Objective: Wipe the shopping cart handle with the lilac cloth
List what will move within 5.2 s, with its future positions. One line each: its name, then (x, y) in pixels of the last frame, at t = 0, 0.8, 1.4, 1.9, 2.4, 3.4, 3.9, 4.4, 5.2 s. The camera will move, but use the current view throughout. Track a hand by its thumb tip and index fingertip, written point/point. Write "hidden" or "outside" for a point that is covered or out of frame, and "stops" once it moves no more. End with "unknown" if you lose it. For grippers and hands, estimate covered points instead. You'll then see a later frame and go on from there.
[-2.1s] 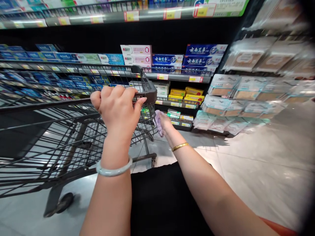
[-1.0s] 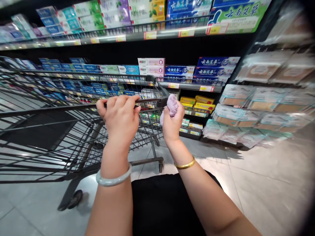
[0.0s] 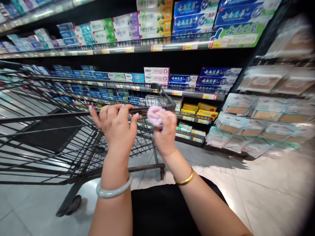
lilac cloth: (156, 117) (163, 121) (164, 122) (161, 120) (139, 129) (139, 125) (162, 123) (170, 126) (156, 135)
black wire shopping cart: (84, 131) (82, 130) (73, 131) (73, 129) (56, 135) (60, 131) (72, 134) (83, 133) (80, 136)
left hand: (138, 114)/(134, 108) (140, 114)/(134, 107) (140, 117)/(136, 104) (136, 111)/(134, 106) (109, 108)/(108, 111) (109, 109)/(108, 112) (112, 108)/(110, 112) (117, 107)/(114, 115) (125, 106)/(120, 110)
right hand: (162, 122)/(159, 112) (165, 126)/(161, 119) (164, 128)/(159, 120) (160, 126)/(156, 118) (150, 131)/(142, 122) (145, 128)/(137, 123) (161, 127)/(156, 122) (172, 131)/(168, 123) (158, 138)/(152, 137)

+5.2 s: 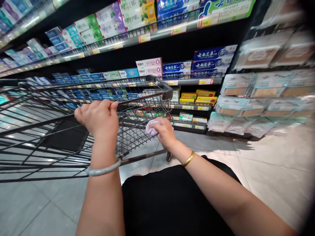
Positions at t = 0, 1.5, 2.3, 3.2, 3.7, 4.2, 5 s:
lilac cloth: (152, 127) (143, 114) (103, 117) (104, 116) (117, 114) (108, 127) (123, 123)
black wire shopping cart: (81, 134) (48, 142) (32, 151) (32, 157) (36, 160) (44, 154) (43, 157)
left hand: (116, 103)/(114, 108) (90, 110)/(94, 108) (91, 117)/(95, 123) (92, 119)/(97, 125) (94, 119)/(98, 125) (95, 117)/(98, 124) (96, 115)/(99, 124)
right hand: (154, 130)/(149, 129) (145, 118)/(139, 113) (112, 116)/(106, 103) (112, 126)/(96, 113) (120, 123)/(112, 109) (124, 125)/(112, 118) (135, 125)/(126, 115)

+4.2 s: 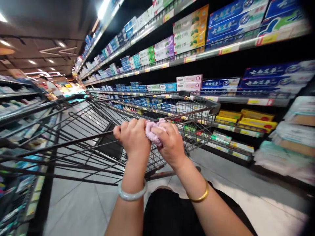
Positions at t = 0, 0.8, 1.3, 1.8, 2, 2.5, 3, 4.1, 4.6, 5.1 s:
lilac cloth: (154, 132) (165, 130) (158, 137) (168, 132) (194, 127) (192, 126) (176, 123) (176, 128) (173, 125) (161, 128)
black wire shopping cart: (116, 141) (115, 143) (114, 145) (117, 144) (116, 142) (115, 145) (120, 149) (129, 144) (132, 140) (135, 142)
left hand: (148, 122)/(147, 127) (149, 120)/(148, 127) (149, 120)/(148, 127) (149, 121)/(146, 127) (148, 120)/(145, 127) (147, 125)/(146, 123) (152, 126)/(149, 121) (157, 117)/(156, 115) (157, 116)/(155, 113) (158, 113)/(155, 114)
right hand: (166, 133)/(160, 125) (174, 134)/(170, 124) (166, 140)/(160, 131) (174, 137)/(169, 129) (198, 128)/(201, 117) (196, 127)/(199, 115) (178, 129)/(175, 118) (178, 132)/(177, 123) (175, 130)/(173, 121) (166, 135)/(164, 125)

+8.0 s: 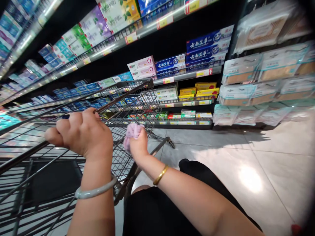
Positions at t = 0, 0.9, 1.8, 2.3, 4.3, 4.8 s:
lilac cloth: (132, 134) (103, 133) (104, 135) (126, 132) (112, 138) (61, 168)
black wire shopping cart: (71, 164) (66, 158) (22, 182) (24, 183) (39, 169) outside
left hand: (97, 113)/(99, 114) (51, 135)/(52, 147) (61, 129)/(62, 141) (63, 130)/(65, 141) (5, 169)/(16, 166) (3, 165)/(25, 167)
right hand: (132, 138)/(132, 128) (110, 141)/(102, 132) (113, 143)/(102, 136) (126, 138)/(119, 130) (117, 147)/(116, 136) (81, 172)/(61, 168)

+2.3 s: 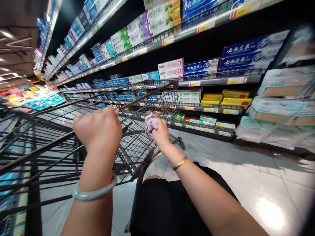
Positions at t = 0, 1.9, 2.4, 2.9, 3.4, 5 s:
lilac cloth: (151, 125) (139, 127) (107, 141) (104, 131) (102, 136) (145, 129)
black wire shopping cart: (89, 144) (96, 137) (77, 141) (71, 143) (71, 144) (80, 138)
left hand: (115, 112)/(111, 121) (84, 131)/(84, 131) (85, 128)/(89, 133) (84, 129)/(88, 135) (84, 128)/(91, 132) (103, 117)/(104, 120)
right hand: (150, 130)/(145, 122) (142, 136)/(143, 126) (117, 148)/(108, 141) (120, 136)/(106, 129) (118, 139)/(101, 133) (148, 135)/(145, 126)

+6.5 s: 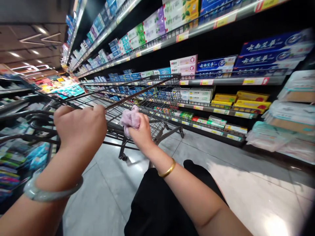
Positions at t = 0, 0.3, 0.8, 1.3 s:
lilac cloth: (130, 119) (143, 120) (150, 126) (150, 128)
black wire shopping cart: (108, 118) (109, 116) (116, 112) (117, 112)
left hand: (91, 117)/(96, 123) (99, 114)/(105, 119) (110, 109)/(115, 112) (113, 105)/(117, 110)
right hand: (131, 128)/(132, 118) (143, 127)/(143, 118) (151, 129)/(151, 122) (149, 130)/(150, 123)

